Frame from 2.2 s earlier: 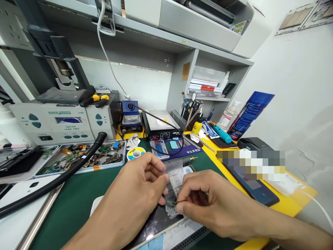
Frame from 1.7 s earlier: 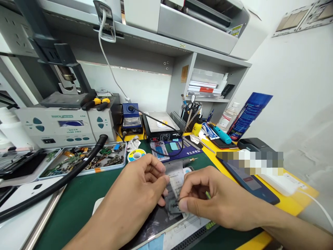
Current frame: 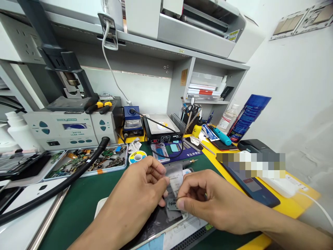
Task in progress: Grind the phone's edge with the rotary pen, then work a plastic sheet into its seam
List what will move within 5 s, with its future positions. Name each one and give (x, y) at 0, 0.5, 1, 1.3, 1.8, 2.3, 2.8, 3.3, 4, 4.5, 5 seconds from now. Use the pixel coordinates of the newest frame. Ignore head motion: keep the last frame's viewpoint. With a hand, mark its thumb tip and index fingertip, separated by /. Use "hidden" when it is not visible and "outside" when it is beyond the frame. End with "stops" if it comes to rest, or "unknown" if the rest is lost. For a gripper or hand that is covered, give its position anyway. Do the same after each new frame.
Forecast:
right hand: (177, 208)/(186, 210) (176, 204)/(185, 213) (175, 208)/(183, 218) (175, 212)/(181, 219) (175, 213)/(182, 220) (178, 207)/(185, 213) (178, 213)/(184, 214) (179, 209)/(185, 217) (181, 212)/(187, 215) (181, 210)/(184, 215) (180, 211)/(183, 217)

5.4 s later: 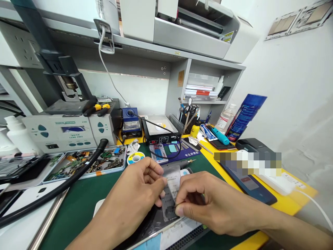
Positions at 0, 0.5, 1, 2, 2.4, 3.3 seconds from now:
translucent printed plastic sheet: (171, 192) (172, 192) (173, 192) (173, 192) (173, 192) (179, 178)
small razor blade: (170, 208) (172, 210) (172, 207) (172, 208) (171, 209) (181, 171)
left hand: (168, 178)/(164, 176) (169, 178)/(163, 175) (172, 178)/(164, 176) (171, 177)/(164, 177) (172, 177)/(165, 176) (177, 158)/(169, 156)
right hand: (177, 210)/(182, 217) (178, 214)/(183, 217) (178, 213)/(184, 213) (180, 210)/(184, 215) (180, 212)/(184, 217) (189, 179)/(186, 179)

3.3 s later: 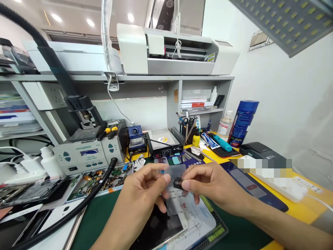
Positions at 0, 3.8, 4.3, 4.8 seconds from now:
translucent printed plastic sheet: (176, 190) (173, 194) (173, 195) (173, 201)
small razor blade: (178, 183) (178, 187) (178, 192) (178, 197)
right hand: (183, 190)/(183, 190) (182, 189)/(180, 193) (183, 195)/(180, 199) (182, 201)/(182, 203)

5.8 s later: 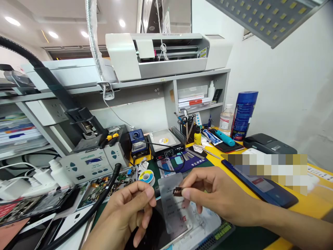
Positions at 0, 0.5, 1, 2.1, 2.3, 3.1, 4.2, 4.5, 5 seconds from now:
translucent printed plastic sheet: (173, 203) (181, 219) (172, 209) (174, 211) stops
small razor blade: (178, 192) (183, 195) (182, 192) (179, 199) stops
left hand: (155, 184)/(153, 203) (156, 218)/(170, 215) (180, 201)/(172, 220) (177, 198)/(171, 219) (172, 198)/(171, 219) (178, 206)/(177, 217) (174, 205)/(174, 211) (171, 210)/(173, 210) (174, 197)/(170, 219)
right hand: (180, 195)/(184, 198) (184, 194)/(189, 197) (182, 190)/(175, 179) (180, 204)/(175, 194) stops

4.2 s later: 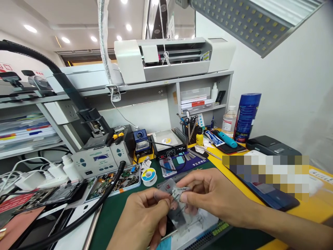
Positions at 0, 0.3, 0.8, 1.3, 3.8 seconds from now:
left hand: (174, 199)/(174, 205) (170, 204)/(173, 205) (174, 192)/(170, 212) (164, 209)/(170, 205) (147, 204)/(142, 201)

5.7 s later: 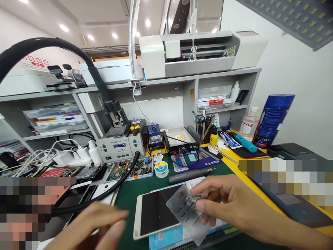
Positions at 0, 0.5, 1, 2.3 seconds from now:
translucent printed plastic sheet: (189, 214) (193, 213) (192, 215) (197, 217)

